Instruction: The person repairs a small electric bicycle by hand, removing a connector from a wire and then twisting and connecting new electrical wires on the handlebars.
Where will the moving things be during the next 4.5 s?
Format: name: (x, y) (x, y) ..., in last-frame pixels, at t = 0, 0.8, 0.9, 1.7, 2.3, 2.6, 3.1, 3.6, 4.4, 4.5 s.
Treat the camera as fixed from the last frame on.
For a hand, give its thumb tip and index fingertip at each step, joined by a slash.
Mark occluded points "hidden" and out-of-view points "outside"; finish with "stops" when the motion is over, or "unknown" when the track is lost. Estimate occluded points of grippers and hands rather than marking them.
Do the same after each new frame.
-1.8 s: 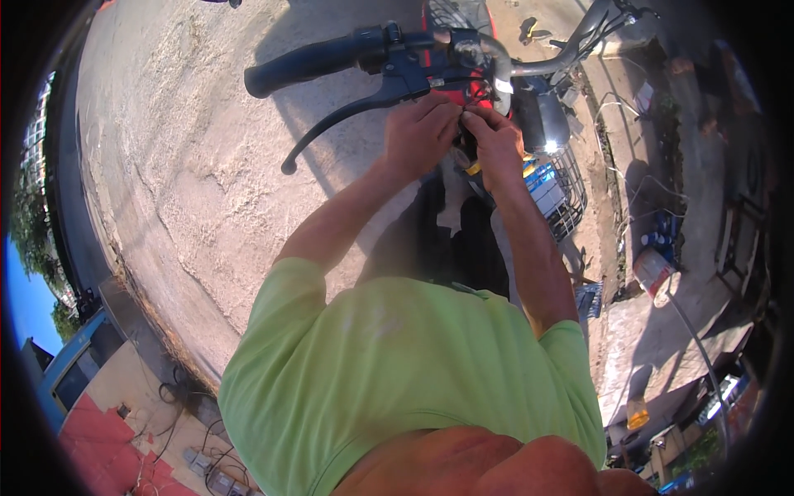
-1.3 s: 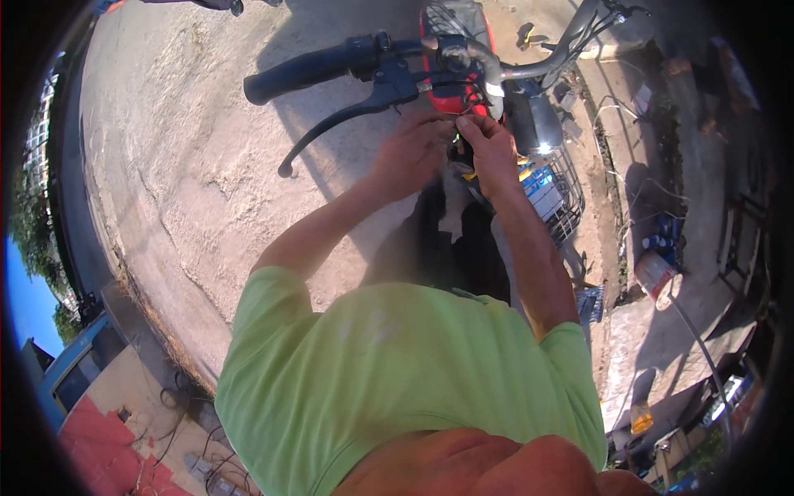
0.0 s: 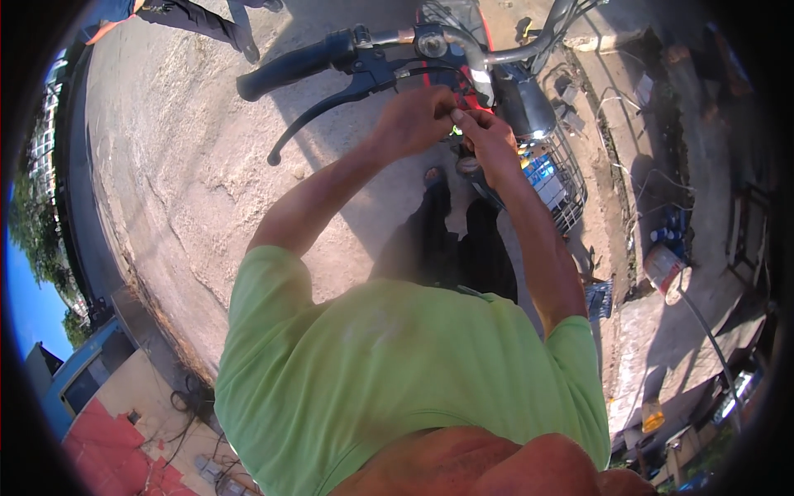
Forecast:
left hand: (451, 120)/(450, 109) (444, 130)/(441, 114) (445, 129)/(442, 114) (449, 118)/(451, 114) (452, 120)/(446, 115) (448, 123)/(444, 118) (452, 124)/(444, 118) (452, 117)/(451, 117) (463, 120)/(464, 118) (464, 120)/(464, 118)
right hand: (456, 115)/(455, 120) (463, 117)/(464, 120) (463, 117)/(464, 119) (460, 117)/(462, 119) (463, 112)/(455, 114) (460, 107)/(455, 117) (457, 116)/(460, 122) (463, 122)/(460, 121) (469, 134)/(472, 125) (469, 135)/(472, 125)

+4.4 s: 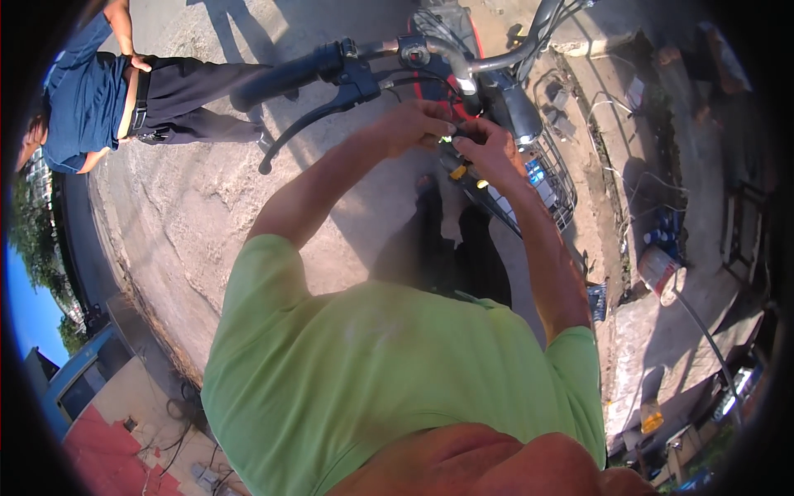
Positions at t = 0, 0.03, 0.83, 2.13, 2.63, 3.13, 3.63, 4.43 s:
bundle of thin colored electrical wires: (455, 123) (455, 123) (456, 125) (451, 123) (454, 120) (460, 119) (449, 113) (451, 107)
left hand: (451, 127)/(452, 125) (451, 127)/(452, 125) (450, 131)/(453, 125) (447, 129)/(443, 120) (454, 128)/(444, 129) (456, 128)/(448, 131) (436, 110)/(443, 115) (436, 115)/(443, 115)
right hand: (456, 140)/(460, 132) (456, 141)/(460, 131) (454, 144)/(458, 130) (456, 151)/(454, 146) (463, 206)/(463, 208) (466, 205)/(463, 209) (466, 162)/(461, 169) (444, 120)/(442, 127)

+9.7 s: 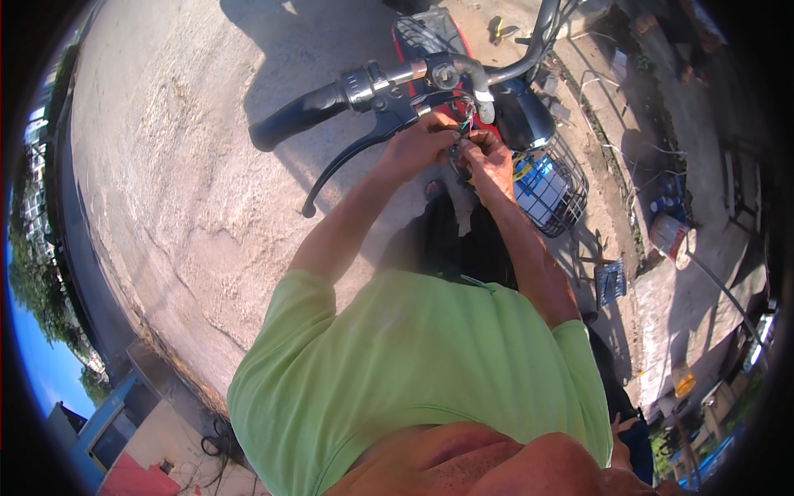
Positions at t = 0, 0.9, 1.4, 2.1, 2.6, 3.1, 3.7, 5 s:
left hand: (453, 134)/(454, 131) (457, 129)/(456, 127) (455, 128)/(455, 129) (452, 125)/(455, 128) (453, 122)/(455, 122) (449, 126)/(452, 127) (450, 126)/(452, 128) (495, 255)/(493, 253)
right hand: (461, 141)/(464, 139) (461, 139)/(460, 136) (459, 134)/(456, 133) (462, 133)/(463, 131) (461, 133)/(462, 135) (463, 133)/(464, 135) (459, 134)/(462, 135) (491, 302)/(491, 300)

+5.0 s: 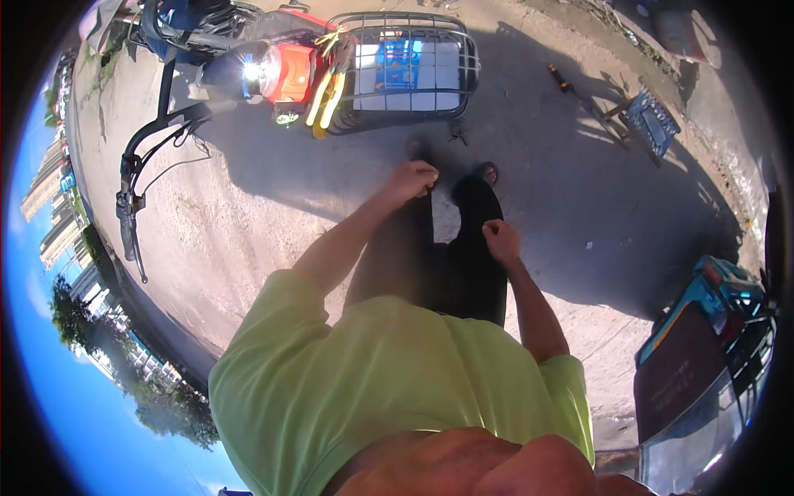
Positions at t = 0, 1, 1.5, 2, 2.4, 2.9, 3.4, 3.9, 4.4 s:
roll of black electrical tape: (428, 186) (476, 166) (431, 187) (377, 214) (330, 240) (299, 228) (262, 215) (216, 202) (231, 198)
left hand: (435, 176)/(436, 175) (477, 166)/(476, 166) (393, 211)/(393, 205) (356, 274)/(349, 260) (339, 267)/(333, 253) (306, 240)/(300, 224) (260, 218)/(267, 217) (216, 216)/(231, 216) (211, 201)/(222, 187)
right hand: (484, 228)/(487, 225) (471, 251)/(474, 251) unknown

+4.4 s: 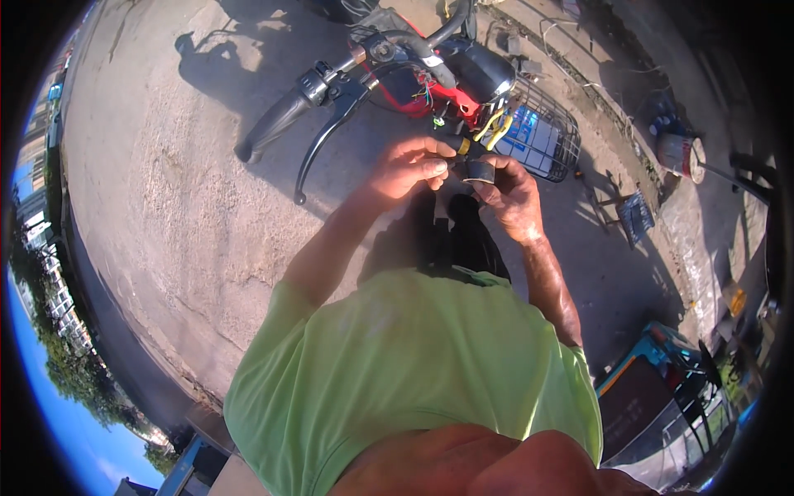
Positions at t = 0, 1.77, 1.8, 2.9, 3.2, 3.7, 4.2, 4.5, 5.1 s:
roll of black electrical tape: (479, 172) (485, 187) (485, 187) (464, 180) (467, 173) (441, 171) (431, 178) (425, 182) (431, 189)
left hand: (439, 161)/(452, 155) (444, 156)/(452, 153) (443, 156)/(452, 153) (452, 180)/(454, 165) (455, 181)/(456, 162) (431, 167)/(436, 159) (391, 170)/(395, 164) (384, 177)/(388, 170) (419, 187)/(420, 178)
right hand: (477, 185)/(481, 164) (487, 194)/(485, 178) (486, 195)/(487, 178) (471, 194)/(472, 174) (468, 181)/(470, 172) (444, 184)/(453, 176) (407, 199)/(404, 176) (385, 230)/(377, 201) (444, 239)/(419, 201)

